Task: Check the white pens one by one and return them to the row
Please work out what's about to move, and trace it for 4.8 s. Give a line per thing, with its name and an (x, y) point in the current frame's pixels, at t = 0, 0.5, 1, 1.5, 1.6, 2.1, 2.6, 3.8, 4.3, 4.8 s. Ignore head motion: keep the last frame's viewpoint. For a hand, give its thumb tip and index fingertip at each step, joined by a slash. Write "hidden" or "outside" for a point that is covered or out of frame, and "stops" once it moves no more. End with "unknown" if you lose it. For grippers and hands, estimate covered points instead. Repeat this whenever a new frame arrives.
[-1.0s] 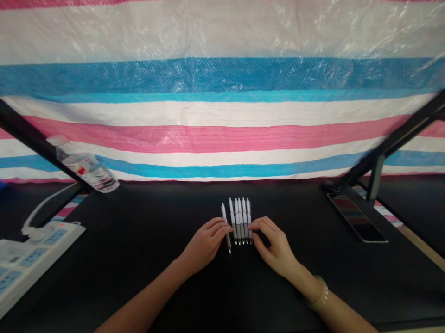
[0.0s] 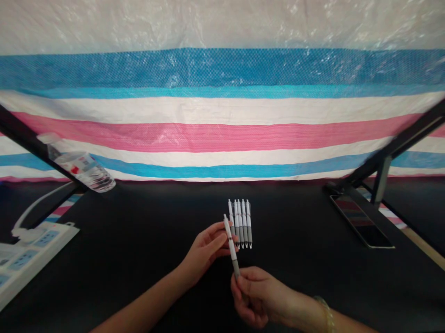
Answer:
white pen with gray grip: (232, 248) (229, 252) (229, 254) (229, 254) (229, 254) (229, 254) (228, 253) (222, 246) (221, 245) (228, 252)
left hand: (228, 234)/(232, 224) (231, 236)/(232, 235) (232, 236)/(233, 235) (232, 235)/(233, 234) (232, 236)/(233, 234) (231, 236)/(233, 235) (232, 236)/(232, 234) (218, 222)/(216, 222) (216, 220)/(214, 222) (230, 238)/(226, 237)
right hand: (236, 277)/(236, 295) (234, 273)/(224, 290) (233, 273)/(224, 280) (232, 279)/(227, 280) (233, 276)/(226, 278) (232, 279)/(226, 279) (232, 282)/(227, 279) (230, 299)/(236, 285) (230, 299)/(236, 285) (231, 279)/(241, 280)

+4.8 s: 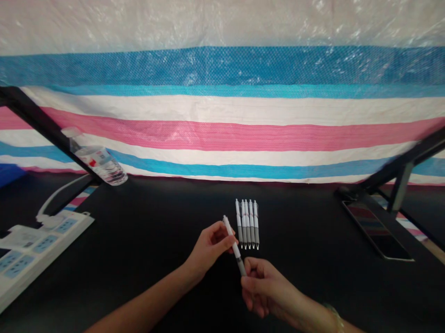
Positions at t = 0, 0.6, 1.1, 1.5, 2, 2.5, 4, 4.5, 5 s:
white pen with gray grip: (236, 252) (234, 242) (234, 243) (235, 243) (235, 241) (235, 244) (231, 251) (229, 248) (229, 234)
left hand: (239, 237)/(234, 236) (233, 230)/(230, 229) (232, 228)/(230, 228) (234, 230)/(230, 230) (233, 229)/(229, 229) (231, 232)/(229, 231) (235, 233)/(231, 214) (233, 229)/(227, 211) (235, 219)/(229, 202)
right hand: (239, 279)/(248, 280) (244, 263)/(246, 277) (248, 256)/(242, 280) (250, 253)/(240, 279) (244, 261)/(243, 279) (252, 256)/(259, 289) (250, 257)/(230, 271) (248, 261)/(230, 276) (247, 265)/(229, 253)

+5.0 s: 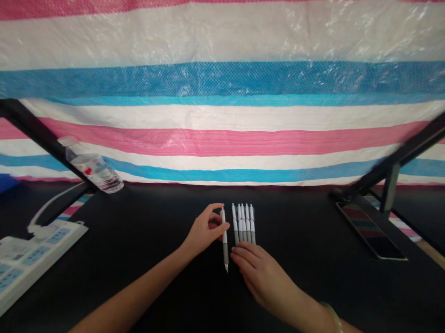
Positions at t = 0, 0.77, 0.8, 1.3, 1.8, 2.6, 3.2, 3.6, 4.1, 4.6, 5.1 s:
white pen with gray grip: (225, 239) (230, 227) stops
white pen with gray grip: (235, 228) (239, 235) (240, 236) (243, 253) (232, 263) (230, 254) (229, 256) (229, 258) (228, 258) (228, 258) (221, 246)
left hand: (230, 224)/(224, 206) (224, 232)/(223, 217) (223, 233)/(222, 219) (230, 240)/(230, 235) (226, 239)/(227, 237) (224, 230)/(224, 228) (226, 232)/(227, 231) (226, 232)/(227, 231) (226, 232)/(227, 231) (225, 231)/(226, 230) (208, 213)/(208, 213)
right hand: (243, 270)/(225, 259) (250, 267)/(235, 262) (254, 265)/(238, 258) (264, 258)/(270, 263) (240, 279)/(232, 304) (237, 279)/(236, 285) (236, 277)/(233, 281) (235, 286)/(235, 285) (234, 286)/(234, 287) (234, 285)/(233, 292) (234, 304)/(238, 295)

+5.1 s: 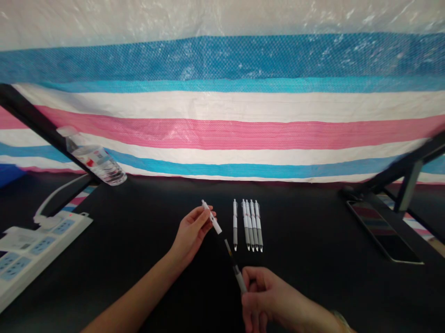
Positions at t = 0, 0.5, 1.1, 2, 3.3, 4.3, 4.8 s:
white pen with gray grip: (225, 242) (230, 248) (234, 256) (234, 252) (234, 249) (231, 254) (230, 252)
left hand: (212, 209)/(212, 209) (221, 219)/(220, 219) (232, 235)/(228, 235) (228, 231)/(225, 230) (228, 228)/(226, 228) (236, 236)/(230, 217) (233, 232)/(227, 214)
right hand: (239, 303)/(242, 292) (239, 305)/(242, 291) (241, 289)/(247, 286) (243, 275)/(238, 280) (244, 269)/(247, 289) (248, 265)/(231, 278) (248, 266)/(232, 278)

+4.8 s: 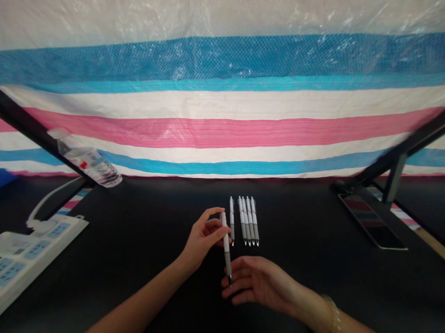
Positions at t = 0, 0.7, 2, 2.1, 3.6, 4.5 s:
white pen with gray grip: (227, 247) (224, 233) (230, 218) stops
white pen with gray grip: (242, 220) (242, 220) (244, 226) (243, 227) (233, 244) (232, 246)
left hand: (230, 228)/(223, 210) (228, 218)/(221, 201) (233, 242)/(242, 236) (233, 243)/(241, 235) (227, 226)/(231, 229) (225, 222)/(228, 229)
right hand: (244, 259)/(229, 272) (240, 278)/(227, 280) (244, 257)/(238, 258) (244, 258)/(239, 261) (243, 261)/(232, 280) (243, 258)/(234, 275)

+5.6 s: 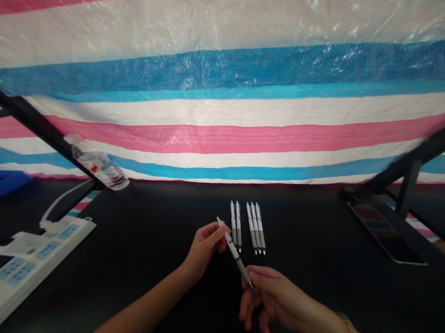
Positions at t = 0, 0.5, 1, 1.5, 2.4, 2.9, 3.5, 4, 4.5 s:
left hand: (228, 226)/(231, 234) (228, 226)/(230, 234) (224, 222)/(226, 229) (213, 212)/(216, 218) (230, 234)/(233, 244) (228, 231)/(231, 241) stops
right hand: (248, 271)/(244, 286) (248, 272)/(242, 285) (244, 298)/(247, 291) (243, 305)/(247, 293) (247, 285)/(249, 289) (244, 290)/(246, 287) (246, 284)/(238, 288) (245, 292)/(249, 288) (245, 280)/(249, 290)

